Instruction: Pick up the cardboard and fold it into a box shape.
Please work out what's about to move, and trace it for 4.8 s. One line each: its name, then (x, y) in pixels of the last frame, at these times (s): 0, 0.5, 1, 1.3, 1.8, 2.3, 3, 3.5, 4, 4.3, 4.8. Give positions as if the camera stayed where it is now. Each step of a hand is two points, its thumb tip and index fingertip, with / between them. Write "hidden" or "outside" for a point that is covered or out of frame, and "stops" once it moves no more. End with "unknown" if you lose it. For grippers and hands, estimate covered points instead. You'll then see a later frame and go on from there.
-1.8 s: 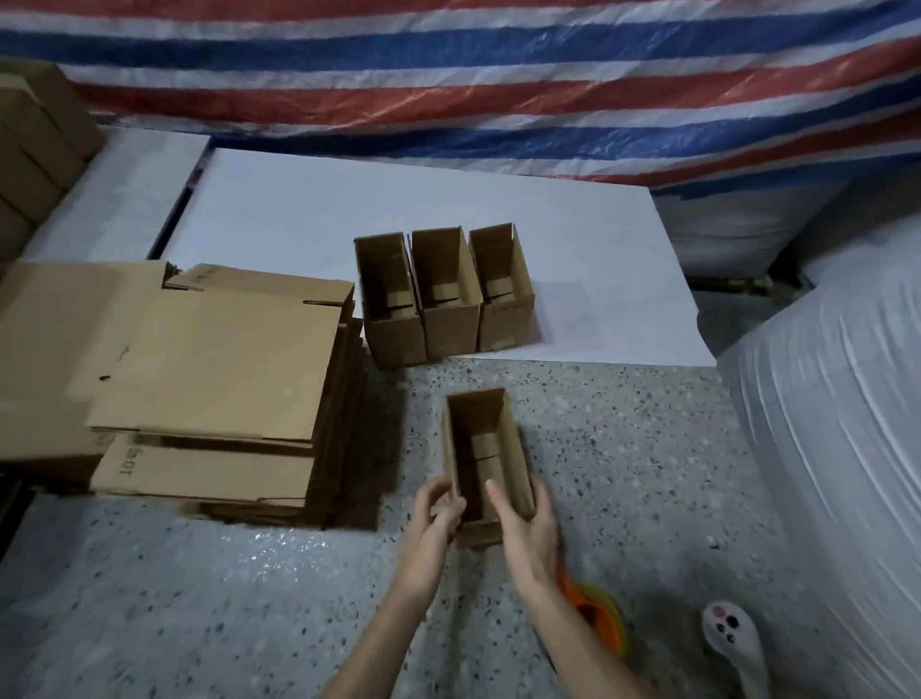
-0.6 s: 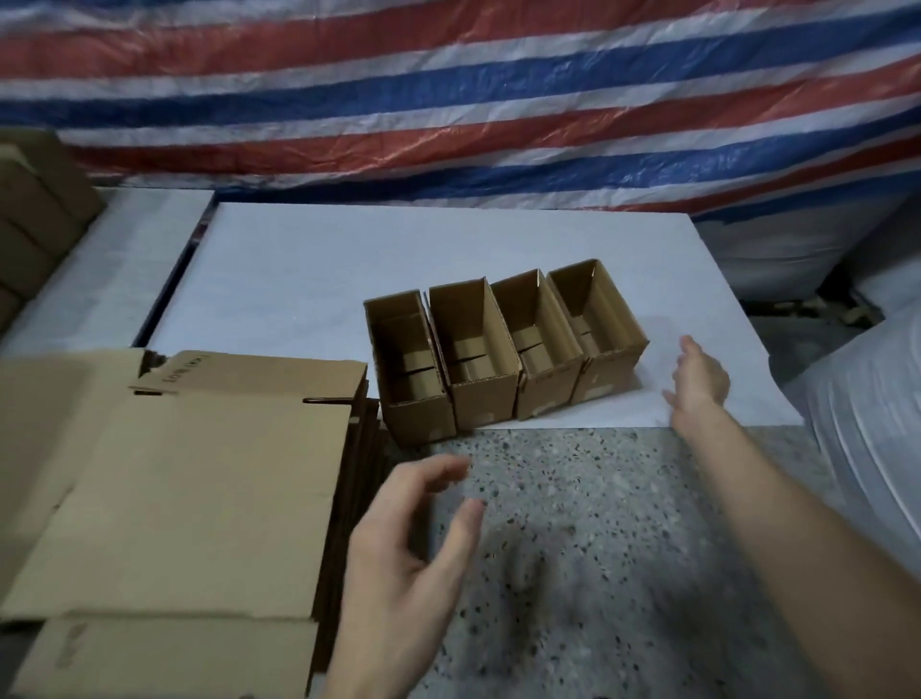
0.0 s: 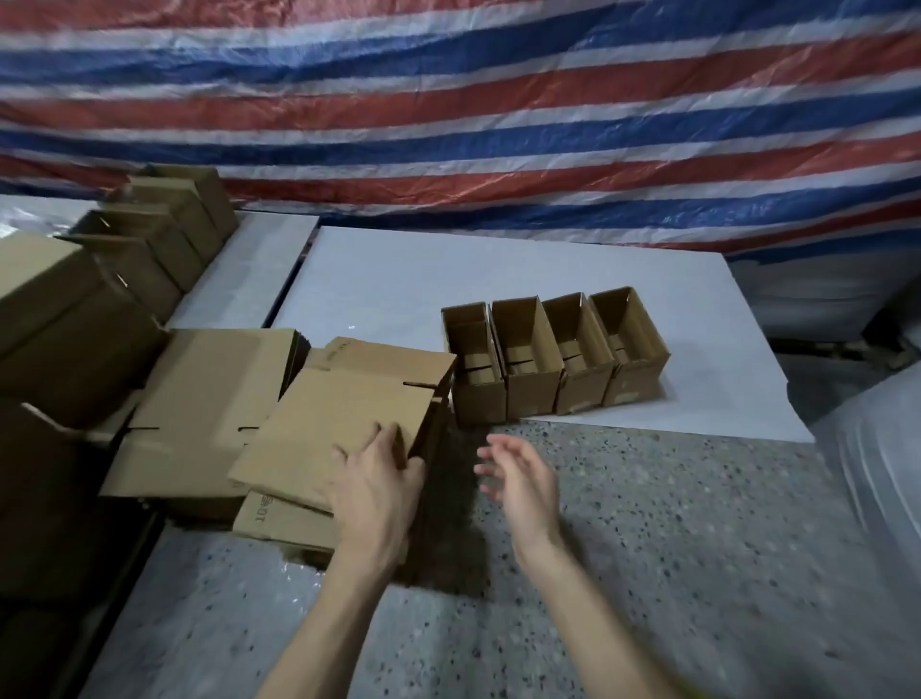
foldable brown cardboard box: (343, 421) (550, 579) (515, 655) (503, 658) (520, 668) (529, 687) (523, 680) (525, 687) (530, 687) (527, 694) outside
left hand: (410, 457)/(400, 435) (435, 565)/(477, 530) (460, 620)/(422, 569) (455, 687)/(432, 641) (450, 669)/(443, 625) outside/(465, 656) (486, 689)/(452, 637) (489, 685)/(448, 641) (481, 689)/(465, 651) outside/(457, 672) outside/(458, 640)
right hand: (494, 447)/(486, 441) (695, 582)/(700, 455) (566, 600)/(565, 593) (576, 621)/(572, 643) (594, 657)/(586, 623) (558, 666)/(583, 633) (541, 658)/(576, 608) outside/(601, 634) outside (550, 690)/(623, 631) outside/(587, 648)

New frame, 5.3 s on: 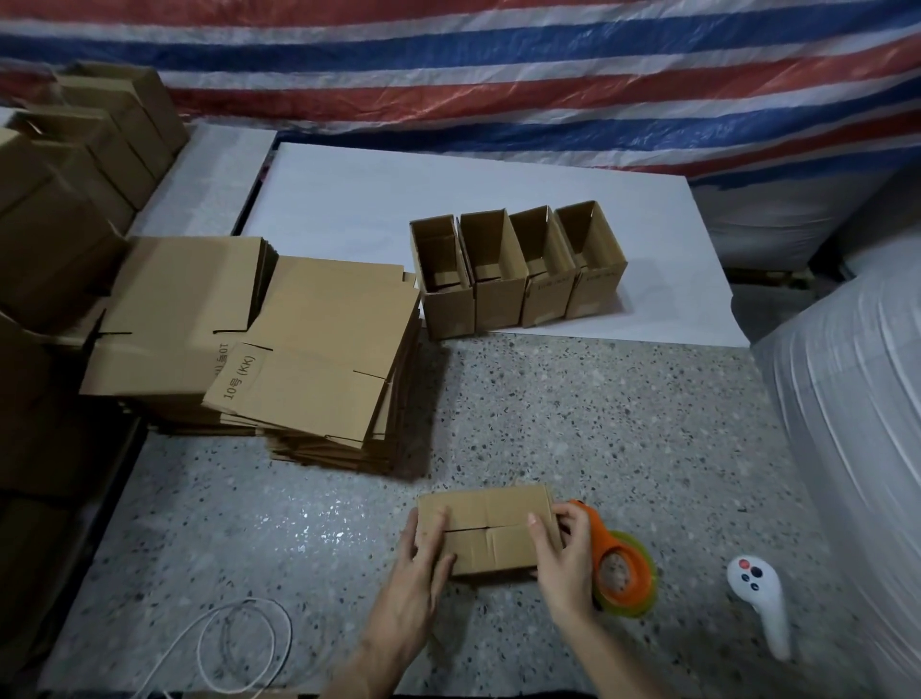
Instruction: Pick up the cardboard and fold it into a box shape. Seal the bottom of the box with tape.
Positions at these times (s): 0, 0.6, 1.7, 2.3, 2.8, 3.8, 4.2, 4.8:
foldable brown cardboard box: (486, 530) (494, 518) (488, 537) (485, 542) (484, 549) (496, 549) stops
orange and blue tape dispenser: (616, 559) (603, 530) (485, 505) (489, 516) (494, 521) (500, 523) (500, 523) (516, 520)
left hand: (452, 553)/(447, 503) (459, 529)/(470, 492) (451, 514)/(453, 492) (425, 531)/(437, 542) (432, 537)/(441, 544) (450, 509)/(466, 556) (434, 552)/(466, 599) (475, 494)/(481, 556)
right hand: (528, 517)/(544, 509) (581, 558)/(595, 541) (502, 498)/(530, 506) (501, 511)/(523, 512) (497, 511)/(505, 499) (495, 509)/(509, 494) (495, 511)/(509, 496) (513, 513)/(523, 497)

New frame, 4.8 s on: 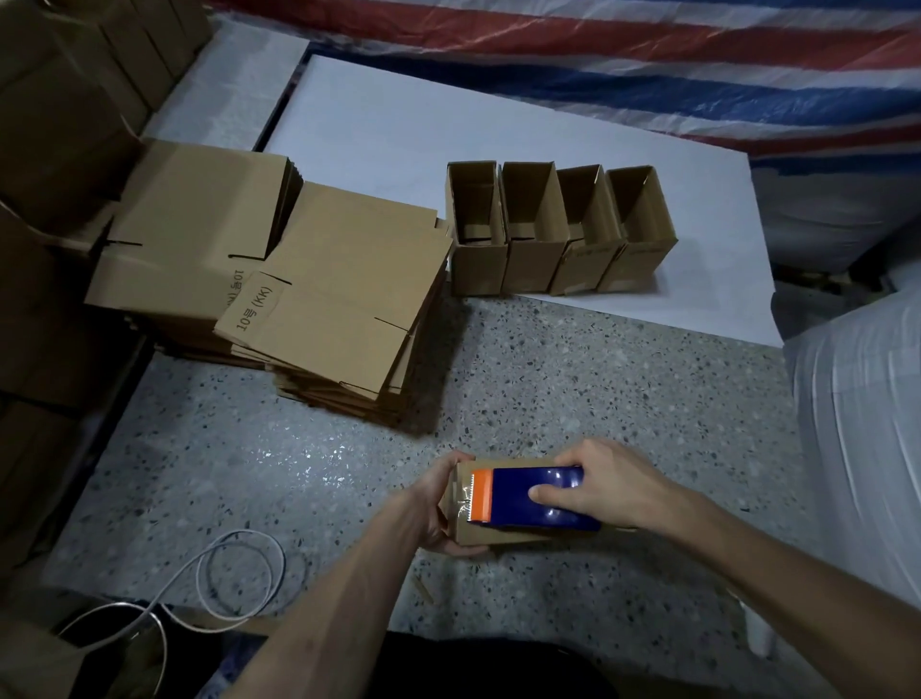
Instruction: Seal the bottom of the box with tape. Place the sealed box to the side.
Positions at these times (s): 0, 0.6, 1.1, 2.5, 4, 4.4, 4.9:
small open cardboard box: (476, 226) (476, 226) (476, 226) (476, 226) (476, 226) (460, 155) (455, 148)
foldable brown cardboard box: (507, 522) (526, 498) (492, 491) (487, 502) (485, 307) (481, 243) (477, 246)
orange and blue tape dispenser: (531, 497) (683, 495) (649, 490) (607, 520) stops
left hand: (486, 462)/(483, 522) (492, 469)/(481, 520) (455, 454)/(441, 511) (458, 461)/(448, 522) (468, 322)/(450, 327) (468, 275)/(458, 295) (431, 327)/(440, 325)
right hand: (527, 489)/(537, 473) (692, 483)/(726, 496) (647, 482)/(677, 489) (544, 448)/(530, 450) (508, 330)/(516, 316) (501, 255)/(508, 261) (499, 311)/(500, 317)

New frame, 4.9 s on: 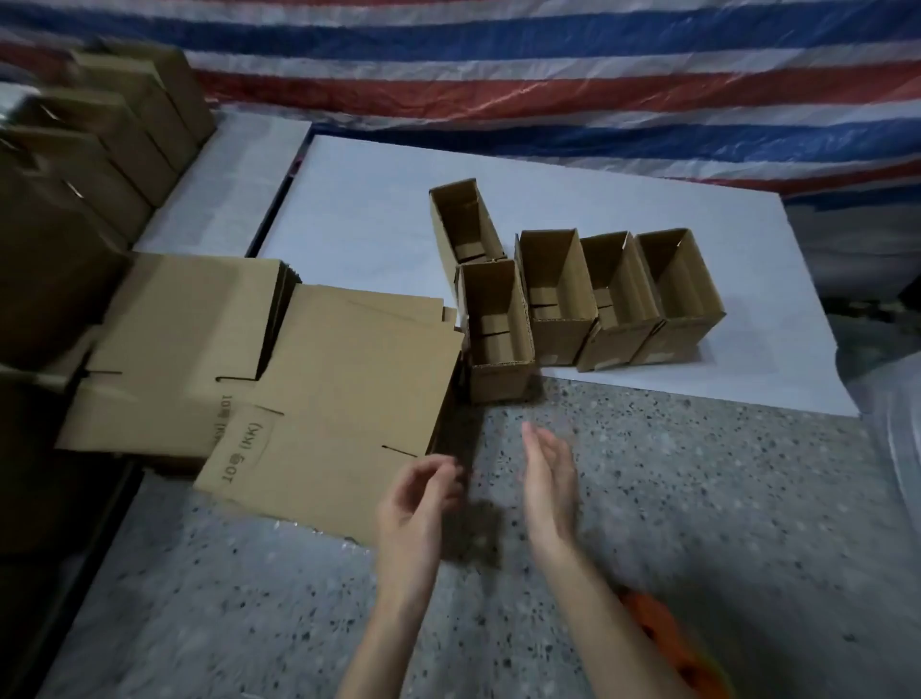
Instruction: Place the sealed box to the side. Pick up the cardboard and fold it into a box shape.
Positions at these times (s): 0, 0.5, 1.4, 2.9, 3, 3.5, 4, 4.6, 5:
foldable brown cardboard box: (343, 408) (342, 412) outside outside outside outside outside outside outside
left hand: (446, 467)/(456, 465) (392, 555)/(390, 470) (411, 692)/(421, 676) outside/(422, 676) outside/(433, 666) outside/(382, 653) outside/(383, 675) outside outside
right hand: (526, 427)/(527, 428) (490, 492)/(474, 497) (703, 681)/(672, 642) outside/(644, 683) outside/(648, 694) outside/(574, 689) outside/(560, 693) outside/(561, 685) outside/(553, 691)

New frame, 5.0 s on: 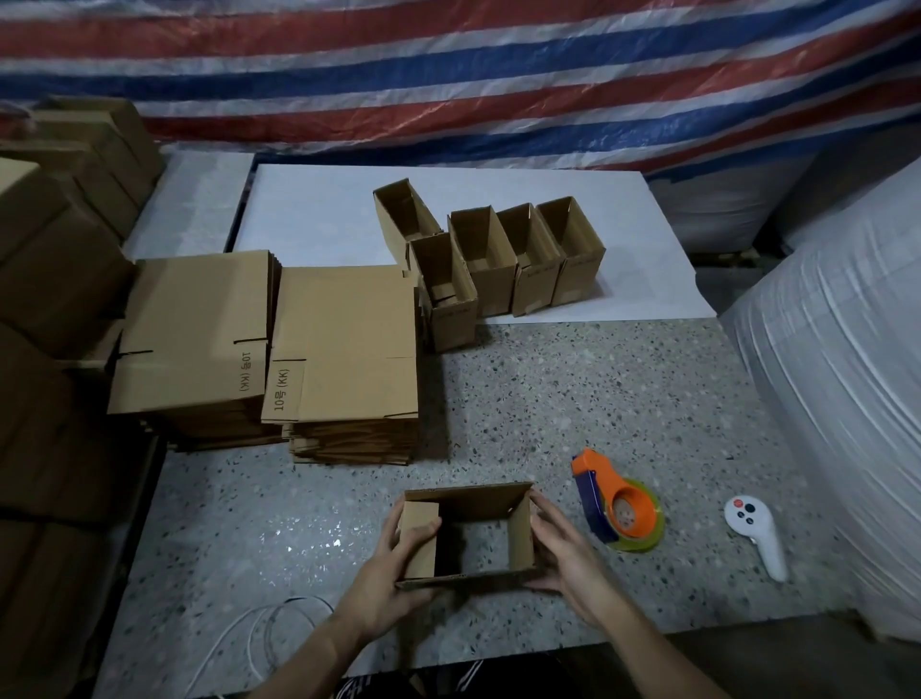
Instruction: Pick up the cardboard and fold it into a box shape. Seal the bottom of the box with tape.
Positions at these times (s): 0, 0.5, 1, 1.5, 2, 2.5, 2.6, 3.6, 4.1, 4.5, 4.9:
foldable brown cardboard box: (466, 535) (466, 537) (466, 535) (467, 537) (466, 538) (511, 520) (511, 525) (524, 523) (521, 535) (521, 540) (514, 545)
orange and blue tape dispenser: (616, 502) (616, 502) (616, 502) (616, 502) (616, 502) (616, 502) (616, 502) (562, 480) (537, 504) (535, 504) (528, 511)
left hand: (443, 590)/(442, 519) (443, 582)/(439, 522) (445, 551)/(444, 526) (446, 543)/(408, 512) (438, 539)/(402, 496) (476, 516)/(448, 485) (474, 522)/(447, 491) (489, 518)/(462, 490) (473, 513)/(468, 494) (487, 530)/(493, 520) (460, 533)/(457, 541)
right hand: (527, 519)/(527, 493) (496, 527)/(508, 504) (531, 488)/(507, 500) (513, 487)/(498, 511) (513, 529)/(516, 488) (553, 505)/(554, 468) (565, 506)/(560, 486) (586, 477)/(613, 497) (538, 496)/(582, 512) (535, 497)/(577, 506) (520, 505)/(566, 507)

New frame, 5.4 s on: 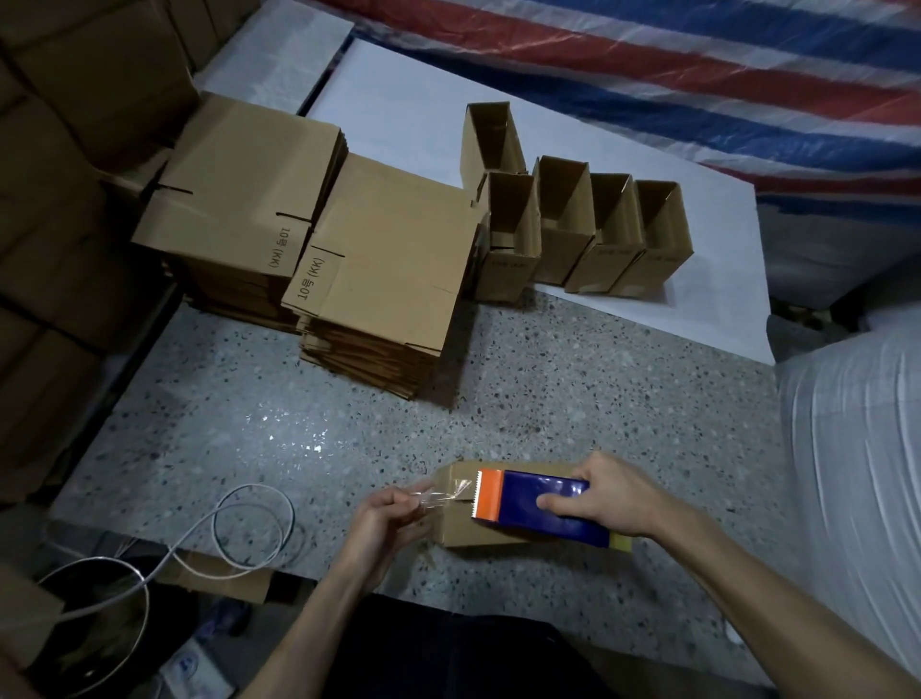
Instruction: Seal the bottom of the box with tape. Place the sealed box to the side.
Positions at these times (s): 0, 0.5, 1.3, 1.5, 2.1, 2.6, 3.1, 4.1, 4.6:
foldable brown cardboard box: (492, 519) (492, 519) (494, 519) (498, 519) (515, 500) (512, 497) (514, 495) (546, 427) (563, 378)
orange and blue tape dispenser: (541, 506) (539, 504) (530, 501) (535, 501) (694, 503) (626, 481) (596, 492) (649, 505) (649, 505)
left hand: (420, 508)/(412, 514) (417, 516)/(403, 521) (460, 497)/(445, 478) (468, 499)/(461, 446) (475, 499)/(466, 461) (468, 501)/(460, 465) (472, 500)/(464, 464) (514, 414)/(473, 397) (570, 447)/(517, 387)
right hand: (535, 497)/(575, 518) (534, 498)/(573, 514) (519, 497)/(557, 507) (524, 496)/(565, 503) (694, 503)/(744, 512) (599, 476)/(642, 475) (585, 498)/(603, 508) (596, 443)/(601, 429) (574, 368)/(579, 365)

